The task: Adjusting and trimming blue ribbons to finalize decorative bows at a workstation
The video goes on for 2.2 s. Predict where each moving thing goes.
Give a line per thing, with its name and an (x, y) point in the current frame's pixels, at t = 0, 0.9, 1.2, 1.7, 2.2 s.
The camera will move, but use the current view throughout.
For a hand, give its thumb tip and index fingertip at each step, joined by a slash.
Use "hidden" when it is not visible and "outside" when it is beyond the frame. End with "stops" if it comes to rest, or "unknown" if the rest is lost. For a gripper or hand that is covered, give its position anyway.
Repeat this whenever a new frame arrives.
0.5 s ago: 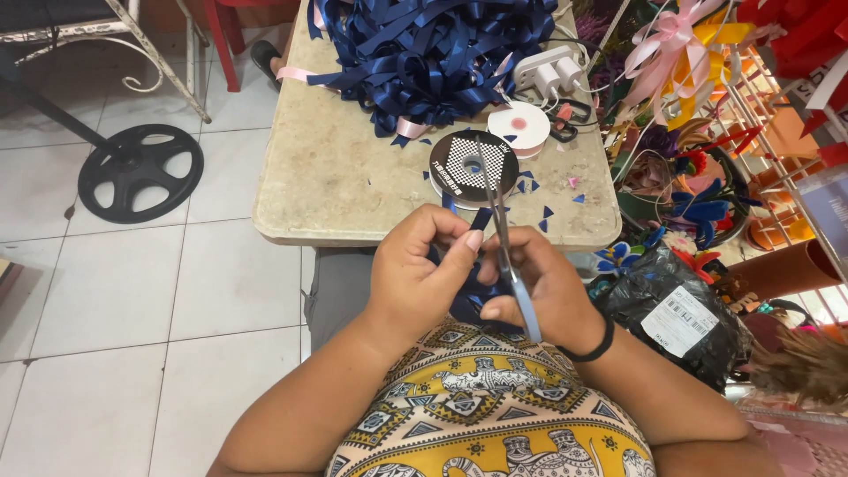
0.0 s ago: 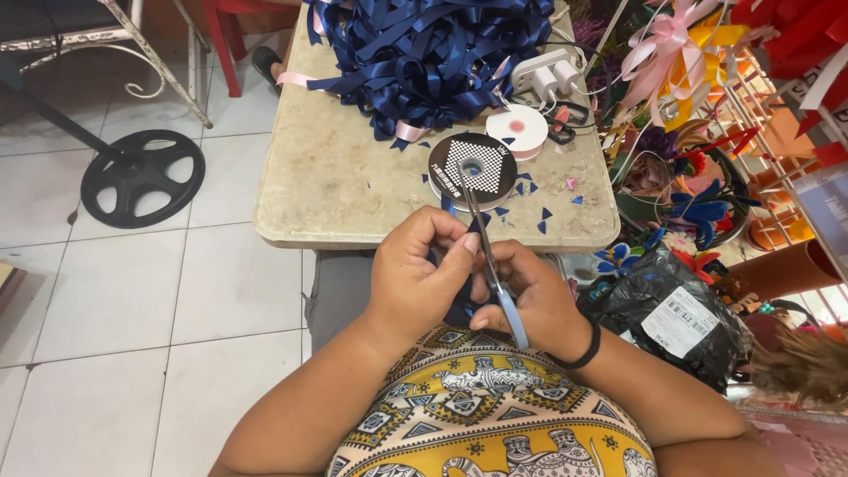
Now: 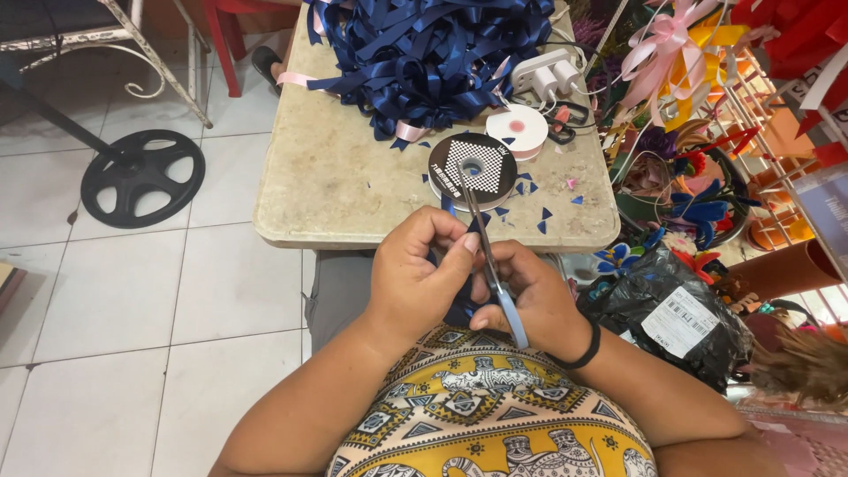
scissors with light blue handles: (492, 262) (482, 259) (496, 226) (483, 190) (490, 189)
navy blue ribbon bow: (461, 294) (456, 292) (462, 290) (449, 266) (453, 269)
left hand: (474, 240)/(473, 246) (458, 234)/(455, 243) (452, 228)/(452, 236) (438, 212)/(433, 207) (435, 226)/(436, 218)
right hand: (469, 325)/(475, 261) (466, 323)/(470, 271) (476, 277)/(488, 226) (502, 207)/(503, 194) (454, 266)/(444, 240)

